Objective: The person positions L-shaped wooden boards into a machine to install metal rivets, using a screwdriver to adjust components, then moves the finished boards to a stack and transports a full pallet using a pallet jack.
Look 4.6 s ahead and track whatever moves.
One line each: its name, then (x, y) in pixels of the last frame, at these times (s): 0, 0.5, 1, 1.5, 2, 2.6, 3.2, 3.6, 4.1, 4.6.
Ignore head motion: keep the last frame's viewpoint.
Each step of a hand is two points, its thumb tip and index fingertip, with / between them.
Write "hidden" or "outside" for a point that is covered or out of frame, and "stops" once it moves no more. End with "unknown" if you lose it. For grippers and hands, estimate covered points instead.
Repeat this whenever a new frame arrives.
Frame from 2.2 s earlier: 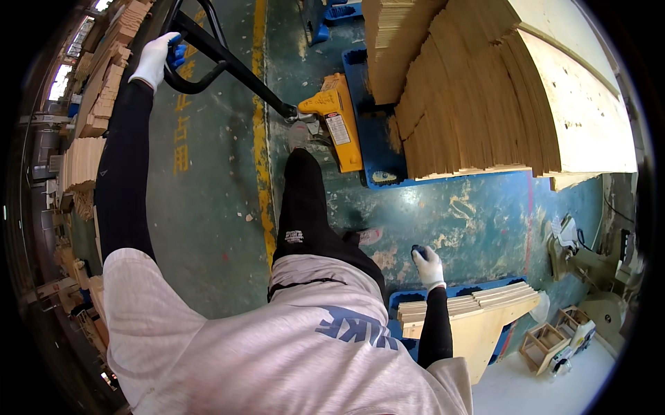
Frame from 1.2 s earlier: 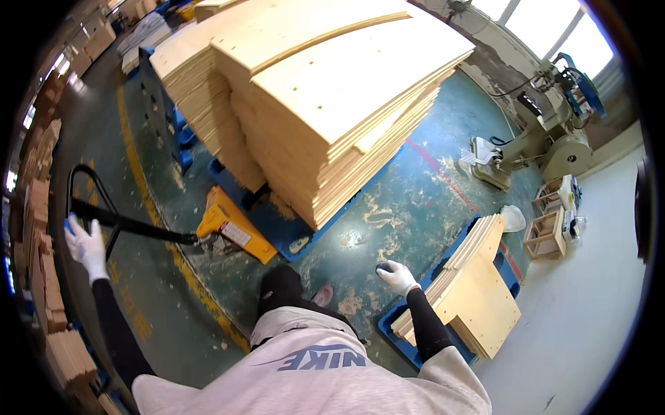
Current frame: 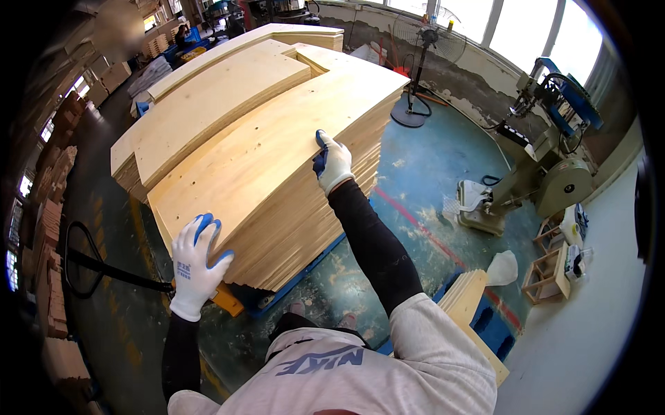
L-shaped plywood board: (268, 154) (422, 192) (473, 289) (502, 248) (509, 190) (496, 156) (497, 137) stops
left hand: (224, 258)/(217, 229) (287, 219)/(296, 213) (407, 180)/(405, 183) (448, 172)/(445, 180) (461, 138)/(456, 145) (466, 116)/(463, 120) (485, 101)/(485, 106) (490, 104)/(490, 109) (492, 109)/(497, 112) (493, 108)/(497, 112)
right hand: (322, 132)/(324, 141) (471, 204)/(462, 192) (475, 287)/(473, 288) (508, 287)/(506, 282) (520, 216)/(518, 220) (505, 181)/(505, 187) (490, 169)/(492, 174) (491, 162)/(494, 169) stops

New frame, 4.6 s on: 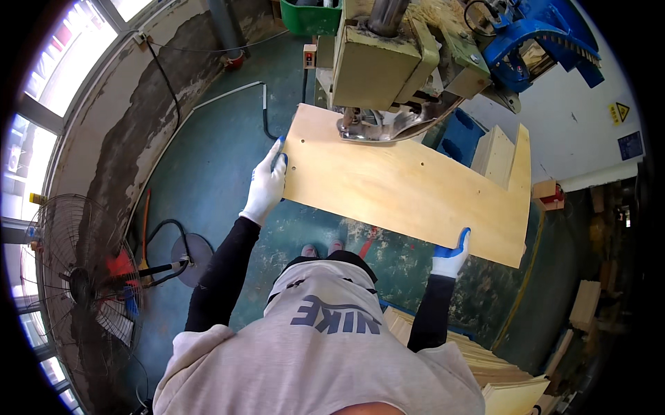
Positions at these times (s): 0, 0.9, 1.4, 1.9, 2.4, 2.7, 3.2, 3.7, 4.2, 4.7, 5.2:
L-shaped plywood board: (414, 187) (418, 204) (422, 208) (434, 197) (436, 196) (436, 193) (367, 204) (347, 175) (343, 176) (345, 174) (347, 185)
left hand: (283, 161)/(281, 145) (312, 160)/(313, 151) (305, 164)/(307, 172) (319, 139)/(320, 148) (317, 139)/(319, 147) (317, 137)/(319, 146) (218, 175)/(223, 160) (215, 124)/(217, 111) (218, 127)/(221, 114) (218, 112)/(224, 107) (231, 159)/(255, 146)
right hand: (469, 231)/(461, 218) (468, 264)/(463, 251) (470, 270)/(465, 256) (476, 256)/(472, 243) (477, 252)/(472, 238) (476, 250)/(472, 237) (426, 250)/(418, 233) (402, 220)/(399, 207) (400, 225)/(396, 211) (430, 246)/(425, 229) (404, 263)/(403, 247)

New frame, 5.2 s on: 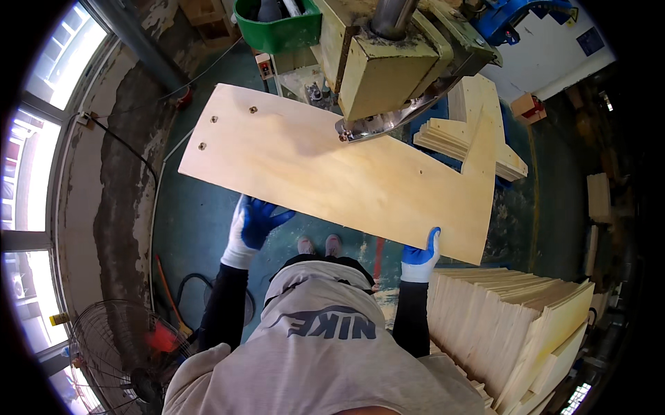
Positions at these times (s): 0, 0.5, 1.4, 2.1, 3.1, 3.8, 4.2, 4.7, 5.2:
L-shaped plywood board: (359, 178) (309, 192) (309, 171) (315, 168) (257, 206) (247, 190) (247, 183) (237, 200) (202, 224)
left hand: (245, 205)/(260, 180) (212, 222)/(217, 208) (208, 189)/(214, 177) (271, 188)/(276, 179) (172, 227)/(180, 215) (179, 202)/(183, 190) (177, 188)/(180, 177) (182, 199)/(181, 186) (146, 218)/(148, 206)
right hand: (440, 231)/(433, 216) (394, 223)/(385, 213) (384, 200)/(380, 191) (381, 205)/(376, 196) (386, 204)/(379, 200) (363, 191)/(359, 187) (362, 189)/(356, 186) (321, 219)/(321, 208) (315, 183)/(311, 180)

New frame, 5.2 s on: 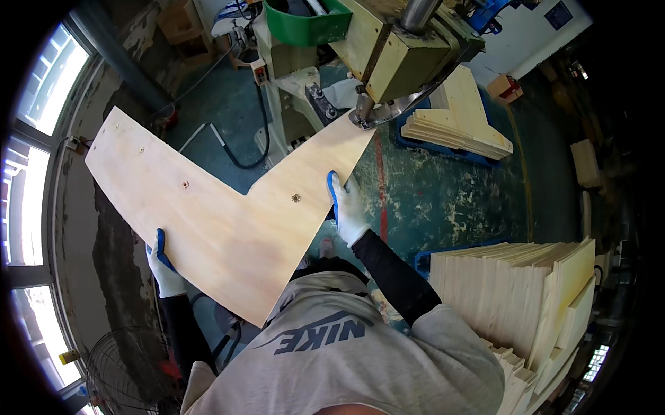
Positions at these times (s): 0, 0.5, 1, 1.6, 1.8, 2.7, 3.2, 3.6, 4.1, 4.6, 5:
L-shaped plywood board: (223, 228) (219, 222) (219, 218) (218, 270) (254, 292) (476, 181) (492, 139) (511, 116) (531, 112) (497, 105) (480, 102)
left hand: (159, 231)/(159, 220) (158, 226)/(158, 216) (158, 218)/(159, 209) (168, 264)/(169, 258) (208, 285)/(212, 280) (438, 165)/(435, 167) (471, 124)/(464, 124) (499, 113)/(492, 108) (525, 117)/(519, 115) (493, 135)/(486, 130) (475, 129)/(468, 121)
right hand: (334, 173)/(327, 172) (325, 175)/(320, 180) (323, 176)/(321, 190) (332, 200)/(323, 191) (352, 208)/(344, 204) (547, 165)/(540, 157) (543, 162)/(543, 158) (550, 149)/(548, 149) (532, 134)/(533, 133) (501, 123)/(503, 121) (485, 115)/(487, 115)

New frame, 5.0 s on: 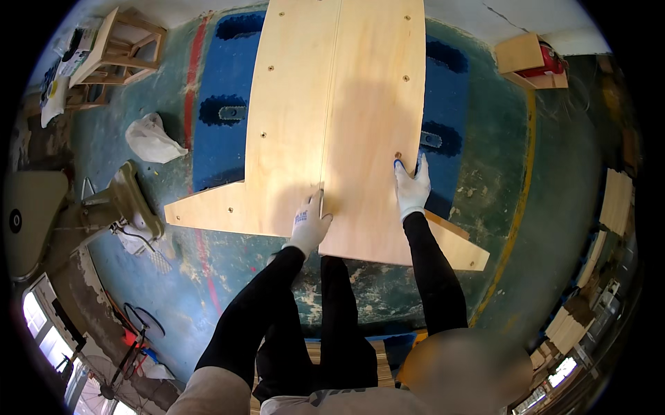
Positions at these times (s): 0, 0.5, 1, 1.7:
L-shaped plywood board: (374, 135) (348, 129) (260, 226) hidden
left hand: (332, 216)/(321, 189) (337, 229)/(326, 208) (215, 358)/(207, 343) outside
right hand: (401, 166)/(419, 157) (382, 173)/(397, 158) (276, 268)/(281, 269) outside

